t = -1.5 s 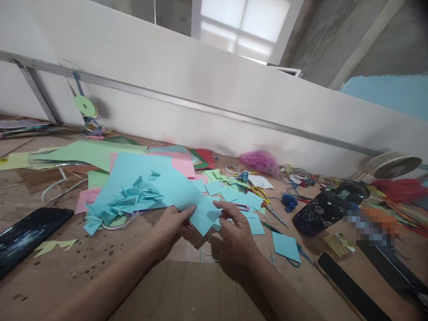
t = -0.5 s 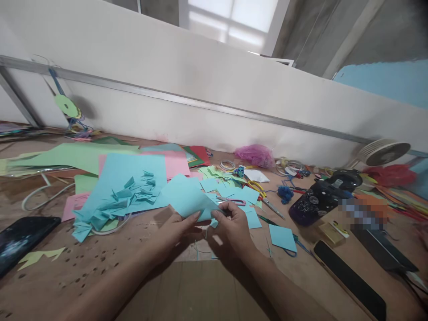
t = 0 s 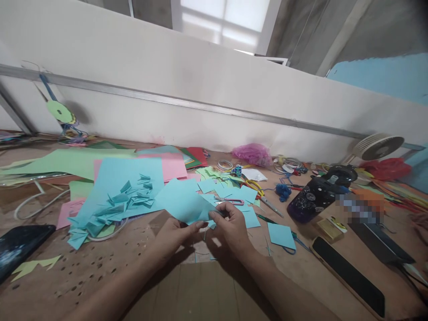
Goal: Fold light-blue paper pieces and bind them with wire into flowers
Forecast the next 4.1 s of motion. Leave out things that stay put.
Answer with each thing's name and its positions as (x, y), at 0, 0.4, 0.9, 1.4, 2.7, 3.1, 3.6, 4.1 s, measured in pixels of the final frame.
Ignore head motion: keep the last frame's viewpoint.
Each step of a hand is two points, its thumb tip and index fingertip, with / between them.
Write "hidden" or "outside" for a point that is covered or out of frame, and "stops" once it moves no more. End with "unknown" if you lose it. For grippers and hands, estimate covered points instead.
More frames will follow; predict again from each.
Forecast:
light-blue paper piece: (187, 203) (186, 201) (186, 201) (184, 200) (183, 201) (185, 201) (187, 201) (196, 199)
left hand: (205, 221)/(207, 219) (203, 217)/(205, 213) (199, 215)/(201, 212) (197, 214)/(201, 210) (200, 212)/(197, 207) (202, 218)/(201, 213) (203, 217)/(202, 215) (194, 207)/(196, 217)
right hand: (212, 213)/(216, 216) (212, 214)/(215, 204) (212, 211)/(217, 215) (212, 211)/(217, 215) (211, 212)/(212, 218) (203, 220)/(210, 225) (208, 217)/(210, 215) (207, 218)/(211, 222)

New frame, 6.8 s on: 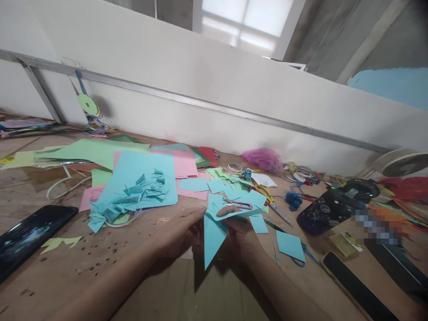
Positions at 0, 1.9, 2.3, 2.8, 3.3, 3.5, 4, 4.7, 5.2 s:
light-blue paper piece: (215, 227) (217, 216) (222, 214) (223, 213) (223, 203) (222, 203) (215, 200) (221, 204) (224, 207)
left hand: (208, 211)/(212, 227) (207, 205)/(203, 221) (210, 212)/(207, 227) (213, 214)/(210, 227) (210, 210)/(207, 221) (210, 211)/(206, 223) (207, 207)/(210, 219) (207, 208)/(203, 225) (206, 210)/(199, 224)

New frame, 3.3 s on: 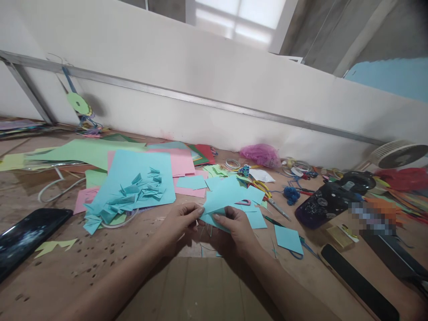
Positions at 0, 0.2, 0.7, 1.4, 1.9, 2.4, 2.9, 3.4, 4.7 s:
right hand: (214, 216)/(216, 219) (214, 216)/(217, 218) (217, 213)/(218, 219) (215, 215)/(214, 216) (214, 216)/(214, 216) (219, 210)/(217, 214) (226, 204)/(222, 212) (222, 208)/(217, 208) (221, 208)/(218, 206)

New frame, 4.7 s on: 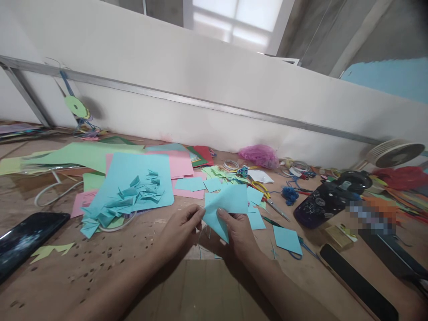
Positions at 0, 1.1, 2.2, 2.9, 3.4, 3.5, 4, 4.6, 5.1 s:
light-blue paper piece: (221, 206) (205, 229) (193, 174) (191, 177) (192, 185) (187, 181) (188, 179) (180, 182) (182, 196)
red thread snips: (244, 204) (244, 204) (244, 204) (244, 204) (244, 204) (244, 204) (244, 204) (234, 201) (240, 203)
left hand: (205, 209)/(201, 226) (201, 217)/(191, 232) (176, 186)/(179, 200) (176, 187)/(187, 201) (179, 189)/(179, 197) (174, 184)/(171, 195) (179, 189)/(177, 194) (176, 194)/(172, 200) (176, 205)/(173, 213)
right hand: (219, 209)/(217, 207) (202, 219)/(205, 219) (191, 181)/(198, 188) (191, 188)/(194, 193) (193, 189)/(193, 177) (199, 186)/(195, 179) (192, 190)/(194, 190) (243, 206)/(236, 200) (248, 205)/(245, 204)

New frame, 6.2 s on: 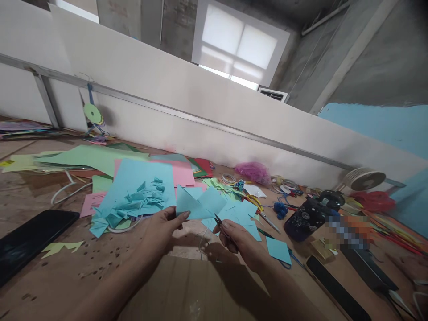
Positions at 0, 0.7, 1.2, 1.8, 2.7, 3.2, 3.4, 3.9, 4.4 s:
light-blue paper piece: (197, 205) (198, 206) (198, 206) (197, 209) (197, 213) (198, 214) (199, 214) (200, 216) (194, 211)
red thread snips: (221, 224) (219, 222) (218, 221) (217, 220) (215, 219) (214, 218) (214, 218) (215, 220) (226, 211)
left hand: (191, 211)/(184, 219) (192, 213)/(187, 220) (194, 212)/(188, 218) (197, 215)/(190, 221) (198, 218)/(194, 223) (200, 220)/(196, 224) (201, 221)/(199, 224) (202, 222)/(202, 222) (196, 216)/(193, 218)
right hand: (224, 223)/(216, 234) (222, 222)/(216, 233) (222, 222)/(216, 234) (220, 221)/(213, 233) (219, 222)/(222, 233) (218, 222)/(220, 233) (218, 221)/(219, 231) (217, 222)/(216, 231) (228, 211)/(227, 206)

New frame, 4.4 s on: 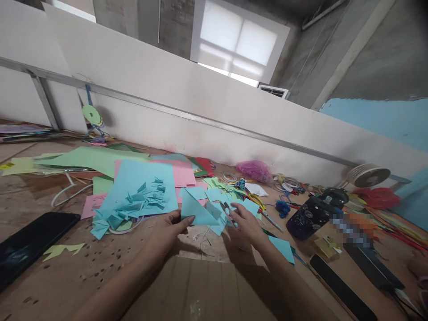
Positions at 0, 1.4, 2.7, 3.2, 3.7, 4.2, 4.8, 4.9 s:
light-blue paper piece: (195, 211) (189, 206) (186, 200) (191, 200) stops
left hand: (197, 216)/(195, 219) (182, 206)/(179, 216) (185, 210)/(181, 220) (189, 209)/(185, 223) (191, 212)/(186, 224) stops
right hand: (230, 211)/(229, 205) (203, 201)/(200, 195) (191, 218)/(190, 214) (198, 206)/(205, 211) (199, 206)/(206, 210) (198, 207)/(203, 209) (194, 209)/(199, 198) (193, 208)/(198, 205)

